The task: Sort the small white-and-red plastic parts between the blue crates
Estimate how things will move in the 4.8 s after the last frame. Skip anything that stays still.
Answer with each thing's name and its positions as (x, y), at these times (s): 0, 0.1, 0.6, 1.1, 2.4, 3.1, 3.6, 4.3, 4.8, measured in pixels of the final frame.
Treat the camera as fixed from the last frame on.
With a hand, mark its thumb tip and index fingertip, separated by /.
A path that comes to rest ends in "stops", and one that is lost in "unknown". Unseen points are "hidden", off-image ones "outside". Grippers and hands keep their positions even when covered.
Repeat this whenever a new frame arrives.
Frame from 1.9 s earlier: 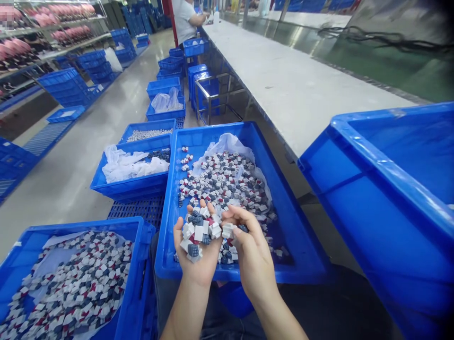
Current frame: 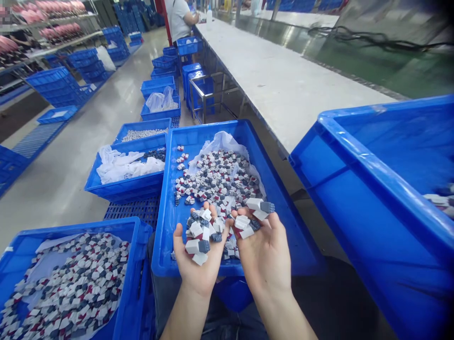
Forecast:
handful of white, red and gray plastic parts: (203, 233) (203, 233) (204, 238) (212, 241) (228, 260) (233, 267) (232, 267) (229, 260) (229, 257)
small handful of white, red and gray plastic parts: (251, 217) (250, 218) (253, 236) (251, 224) (260, 222) (272, 225) (272, 225) (272, 225) (268, 231)
left hand: (183, 223)/(193, 207) (183, 224)/(194, 206) (186, 224)/(193, 207) (193, 223)/(202, 209) (209, 243)/(215, 238) (201, 245)/(211, 235) (198, 240)/(208, 227) (193, 240)/(206, 217) (199, 230)/(207, 212)
right hand: (270, 210)/(255, 209) (268, 211)/(253, 211) (267, 223)/(254, 214) (268, 214)/(255, 208) (287, 219)/(257, 212) (302, 223)/(261, 213) unknown

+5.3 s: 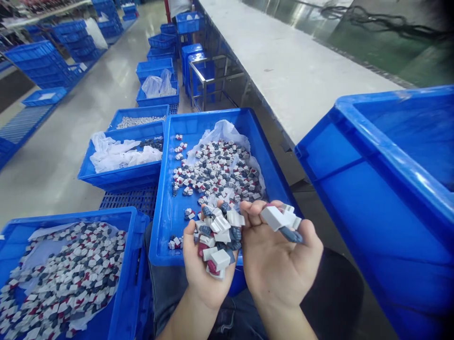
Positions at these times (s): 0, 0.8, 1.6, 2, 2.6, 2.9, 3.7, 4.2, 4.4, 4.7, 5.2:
handful of white, red and gray plastic parts: (219, 238) (209, 229) (207, 225) (207, 225) (203, 225) (202, 224) (205, 227) (202, 227) (195, 229) (112, 241) hidden
small handful of white, red and gray plastic parts: (282, 221) (241, 299) (271, 327) (255, 304) (228, 311) (235, 307) (227, 328) (218, 286) (226, 262) (237, 249) (243, 231)
left hand: (197, 220)/(209, 204) (184, 218)/(200, 202) (187, 220)/(198, 203) (187, 220)/(197, 203) (180, 220)/(194, 202) (181, 214)/(191, 197) (184, 215)/(194, 200) (184, 217)/(196, 203) (177, 219)/(187, 205) (97, 243)/(107, 224) (89, 260)/(87, 251)
right hand: (310, 218)/(276, 209) (209, 312)/(196, 255) outside/(253, 302) (266, 300)/(232, 288) (207, 325)/(206, 291) (207, 320)/(215, 283) (207, 338)/(213, 307) (197, 295)/(207, 266) (235, 246)/(221, 239) (256, 227)/(226, 226) (255, 212)/(232, 220)

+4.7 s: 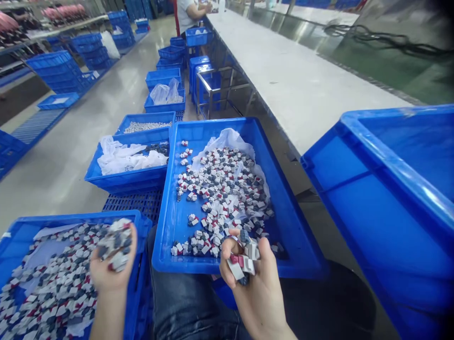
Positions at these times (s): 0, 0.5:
small handful of white, red and gray plastic parts: (243, 258) (249, 240)
left hand: (101, 245)/(111, 227) (91, 262)/(89, 253)
right hand: (262, 236)/(232, 234) (261, 222)/(238, 228)

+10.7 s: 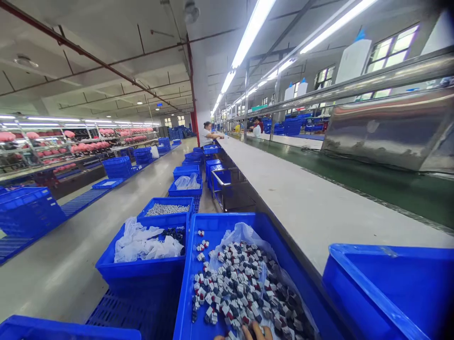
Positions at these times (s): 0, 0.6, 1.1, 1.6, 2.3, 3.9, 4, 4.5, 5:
few small white-and-red plastic parts: hidden hidden outside (212, 329) outside hidden hidden hidden hidden

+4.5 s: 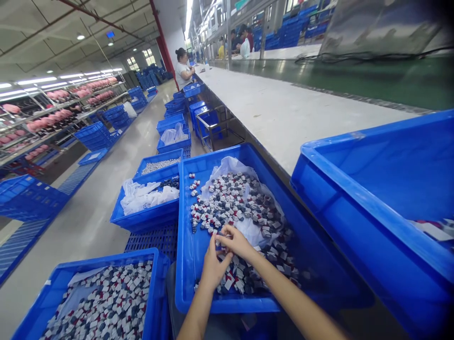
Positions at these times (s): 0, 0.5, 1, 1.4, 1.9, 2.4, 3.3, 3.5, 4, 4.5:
few small white-and-red plastic parts: (221, 247) (207, 249) (126, 271) hidden hidden hidden hidden hidden hidden hidden
handful of white, red and gray plastic parts: hidden hidden (211, 278) (206, 283) (204, 283) (199, 279) (200, 250) (205, 259) (218, 262) (223, 268)
left hand: (229, 250)/(216, 232) (200, 240)/(209, 237) (113, 282)/(135, 260) (126, 312)/(129, 300) (172, 256)/(178, 254) (170, 257)/(177, 254) (185, 239)/(194, 229) (188, 244)/(196, 234) (193, 250)/(199, 239) (206, 263)/(205, 248)
right hand: (216, 234)/(219, 235) (223, 226)/(221, 229) (217, 259)/(213, 241) (213, 291)/(200, 262) (209, 296)/(203, 266) (191, 292)/(190, 264) (202, 243)/(199, 224) (209, 246)/(206, 227) (239, 234)/(230, 223) (244, 234)/(233, 225)

